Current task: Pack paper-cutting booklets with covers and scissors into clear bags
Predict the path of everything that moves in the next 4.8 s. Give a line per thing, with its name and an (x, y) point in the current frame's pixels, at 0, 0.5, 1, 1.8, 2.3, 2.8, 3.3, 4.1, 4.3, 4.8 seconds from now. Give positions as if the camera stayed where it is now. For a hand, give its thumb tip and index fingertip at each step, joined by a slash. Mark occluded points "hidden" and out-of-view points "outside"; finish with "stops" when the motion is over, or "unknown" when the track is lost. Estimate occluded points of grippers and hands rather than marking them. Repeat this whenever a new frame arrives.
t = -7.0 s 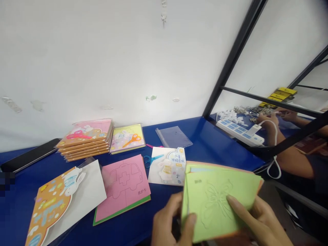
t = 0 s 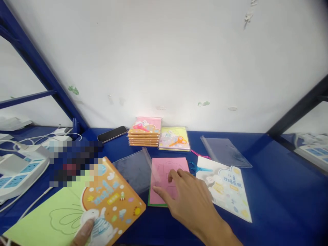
green butterfly paper stack: hidden hidden hidden (163, 175) (169, 187) (167, 196) (165, 207) (163, 227) (165, 233) outside
orange rabbit cover: hidden hidden hidden (185, 182) (188, 208) (183, 220) (182, 238) outside outside outside
clear plastic bag: (133, 172) (139, 163) (239, 234) (241, 234) (247, 229) (231, 237) outside outside outside outside
right hand: (160, 186)/(169, 181) (175, 153)/(174, 165) (218, 172)/(226, 188) (206, 169)/(205, 183) (200, 170)/(206, 181) (203, 179)/(194, 180) (210, 213)/(192, 188) (202, 227)/(189, 209) (205, 230)/(188, 202) outside

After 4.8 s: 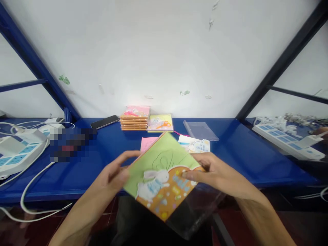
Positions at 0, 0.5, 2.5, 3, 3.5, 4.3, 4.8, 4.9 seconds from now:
green butterfly paper stack: (161, 167) (119, 127) hidden hidden (137, 153) (139, 153) (147, 128) (147, 123)
orange rabbit cover: (167, 190) (120, 147) hidden hidden (129, 161) (135, 163) (145, 135) (145, 130)
clear plastic bag: (187, 198) (121, 152) hidden hidden (135, 156) (138, 157) (147, 131) (146, 125)
blue scissors: (183, 143) (183, 143) (183, 143) (183, 143) (183, 143) (179, 143) (179, 126) (166, 131)
left hand: (138, 171)/(145, 154) (110, 148)/(111, 135) unknown
right hand: (182, 176)/(173, 171) (136, 136)/(132, 126) (178, 131)/(177, 132) (186, 130)/(183, 132) (191, 125)/(190, 130) (179, 142)/(184, 142) (176, 123)/(178, 129) (165, 126)/(167, 131)

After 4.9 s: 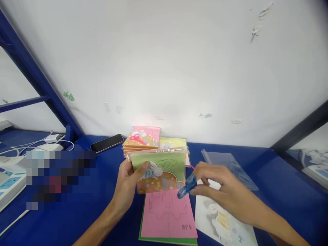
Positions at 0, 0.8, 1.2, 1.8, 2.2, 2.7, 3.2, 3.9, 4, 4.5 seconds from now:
green butterfly paper stack: (160, 167) (161, 172) (159, 171) (160, 170) (164, 174) (164, 174) (166, 173) (170, 178) (174, 163) (159, 171)
orange rabbit cover: (156, 181) (163, 183) (162, 183) (159, 183) (162, 185) (163, 185) (162, 184) (170, 201) (175, 180) (154, 190)
clear plastic bag: (158, 171) (162, 176) (161, 175) (161, 174) (163, 177) (164, 178) (165, 177) (169, 189) (175, 172) (156, 181)
blue scissors: (188, 187) (177, 159) (175, 161) (163, 180) (159, 185) (158, 187) (158, 185) (165, 206) (169, 183) (147, 192)
left hand: (150, 163)/(151, 155) (156, 171)/(157, 167) (157, 173)/(156, 165) (156, 171)/(155, 161) (156, 174)/(155, 169) (153, 178)/(156, 169) (152, 168)/(157, 164) (149, 159)/(156, 158) (146, 156)/(163, 160) (146, 172)/(146, 165)
right hand: (189, 188)/(192, 194) (173, 162)/(173, 164) (172, 162)/(173, 158) (173, 172)/(166, 167) (180, 170)/(173, 160) (181, 173)/(177, 176) (181, 168)/(174, 158) (176, 157)/(176, 165) (183, 148)/(182, 156) (181, 144)/(178, 161)

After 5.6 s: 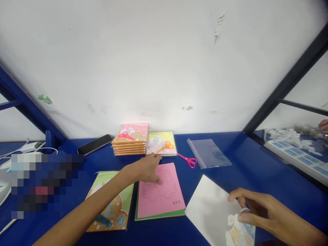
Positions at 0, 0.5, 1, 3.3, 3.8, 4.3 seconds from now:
pink ambulance paper stack: (160, 191) (161, 194) (160, 195) (170, 207) (165, 209) (167, 208)
white and blue rabbit cover: (223, 215) hidden hidden (205, 204) (207, 206) (208, 208)
left hand: (162, 185)/(163, 159) (165, 187)/(159, 172) (163, 183)/(164, 167) (166, 198)/(163, 183) (165, 192)/(168, 185) (165, 190)/(168, 183)

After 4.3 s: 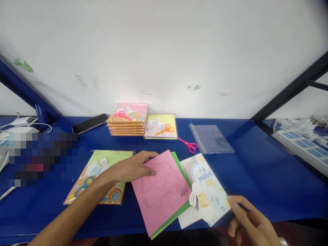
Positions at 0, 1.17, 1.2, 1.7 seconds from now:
pink ambulance paper stack: (161, 191) (169, 194) (170, 195) (171, 203)
left hand: (160, 172)/(164, 166) (170, 171)/(176, 172) (171, 172)/(178, 173) (179, 172)/(189, 172)

